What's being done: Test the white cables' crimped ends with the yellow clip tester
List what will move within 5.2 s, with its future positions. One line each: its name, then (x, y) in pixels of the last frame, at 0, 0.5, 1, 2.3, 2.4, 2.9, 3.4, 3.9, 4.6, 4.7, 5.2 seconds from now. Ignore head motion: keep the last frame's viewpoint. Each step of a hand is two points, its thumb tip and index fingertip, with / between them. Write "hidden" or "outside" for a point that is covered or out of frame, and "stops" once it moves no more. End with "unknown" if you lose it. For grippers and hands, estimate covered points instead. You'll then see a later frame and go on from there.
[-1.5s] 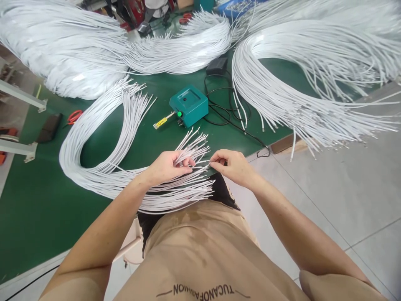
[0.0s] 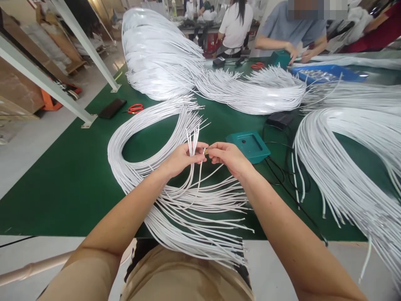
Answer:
left hand: (205, 157)/(207, 147) (202, 154)/(201, 146) (203, 154)/(200, 148) (203, 154)/(201, 146) (204, 152)/(203, 149) (206, 154)/(201, 149) (207, 152)/(198, 149) (205, 152)/(197, 150) (204, 151)/(204, 141) (203, 151)/(204, 142) (202, 153)/(202, 144)
right hand: (207, 152)/(208, 152) (205, 148)/(204, 152) (218, 149)/(215, 152) (193, 182)/(193, 184) (194, 184)/(193, 186) (212, 206)/(210, 210) (205, 142)/(207, 144) (207, 140)/(208, 148) (204, 143)/(203, 148) (204, 145)/(203, 149) (217, 148)/(215, 150)

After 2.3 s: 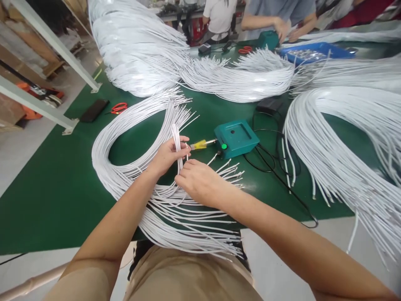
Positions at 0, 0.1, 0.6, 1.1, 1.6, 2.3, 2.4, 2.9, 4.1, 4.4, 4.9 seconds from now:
right hand: (182, 179)/(182, 182) (183, 181)/(183, 183) (204, 201)/(202, 205) (190, 136)/(193, 139) (192, 134)/(194, 142) (189, 137)/(190, 142) (190, 139)/(191, 144) (205, 141)/(204, 143) (195, 137)/(192, 140) (196, 140)/(195, 144) (208, 140)/(204, 144)

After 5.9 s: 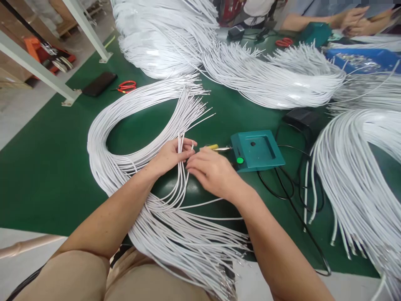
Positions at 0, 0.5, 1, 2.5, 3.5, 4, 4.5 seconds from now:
left hand: (196, 152)/(195, 145) (193, 151)/(198, 139) (200, 161)/(194, 149) (199, 155)/(199, 144) (202, 156)/(199, 147) (196, 152)/(193, 143) (200, 158)/(200, 145)
right hand: (193, 165)/(192, 167) (187, 172)/(191, 181) (196, 151)/(201, 155) (203, 149)/(200, 155) (217, 148)/(214, 145) (211, 150)/(207, 145) (202, 158)/(202, 166)

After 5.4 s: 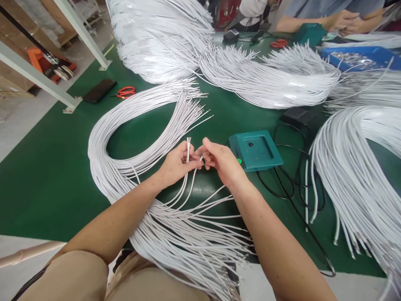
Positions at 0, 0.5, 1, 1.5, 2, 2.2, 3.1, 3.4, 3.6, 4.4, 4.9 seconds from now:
left hand: (201, 163)/(190, 155) (200, 159)/(198, 141) (199, 158)/(199, 147) (200, 160)/(197, 149) (199, 162)/(197, 151) (197, 160)/(195, 150) (196, 153)/(200, 152) (203, 165)/(205, 161) (202, 162)/(204, 159) (197, 156)/(186, 150) (200, 161)/(189, 157)
right hand: (202, 140)/(199, 154) (201, 146)/(195, 149) (204, 151)/(203, 156) (217, 154)/(213, 150) (217, 149)/(215, 143) (229, 143)/(232, 129) (192, 199)/(193, 210) (200, 151)/(199, 151) (199, 151)/(199, 154) (198, 150)/(202, 154) (199, 146)/(201, 158)

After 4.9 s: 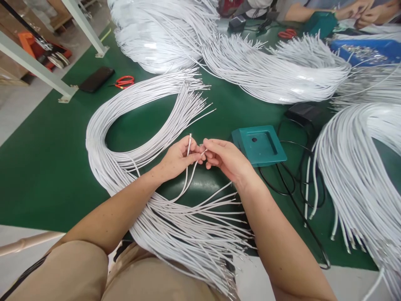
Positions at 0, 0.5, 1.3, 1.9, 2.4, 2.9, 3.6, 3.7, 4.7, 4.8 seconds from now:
left hand: (203, 155)/(191, 151) (201, 153)/(205, 140) (200, 152)/(202, 142) (200, 151)/(200, 142) (201, 153)/(197, 144) (199, 154)/(195, 145) (197, 148)/(195, 138) (197, 148)/(196, 136) (200, 153)/(204, 141) (201, 156)/(204, 138)
right hand: (203, 139)/(204, 152) (205, 142)/(203, 148) (203, 146)/(202, 148) (207, 147)/(204, 150) (219, 148)/(213, 145) (219, 146)/(212, 146) (229, 135)/(228, 124) (227, 135)/(222, 129) (223, 154)/(216, 170) (210, 143)/(209, 149)

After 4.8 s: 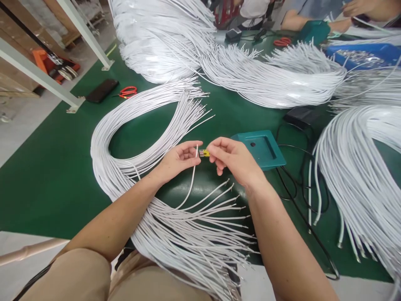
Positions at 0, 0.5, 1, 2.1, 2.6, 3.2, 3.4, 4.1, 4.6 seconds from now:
left hand: (200, 161)/(203, 144) (201, 162)/(199, 140) (202, 162)/(201, 139) (199, 158)/(197, 147) (200, 160)/(196, 151) (201, 160)/(196, 151) (200, 160)/(196, 150) (201, 161)/(196, 153) (197, 157)/(197, 145)
right hand: (207, 149)/(207, 154) (200, 149)/(199, 153) (202, 142)/(199, 153) (211, 149)/(209, 150) (211, 148)/(205, 147) (204, 150)/(202, 151) (213, 151)/(210, 152) (223, 146)/(219, 142) (227, 140)/(220, 137)

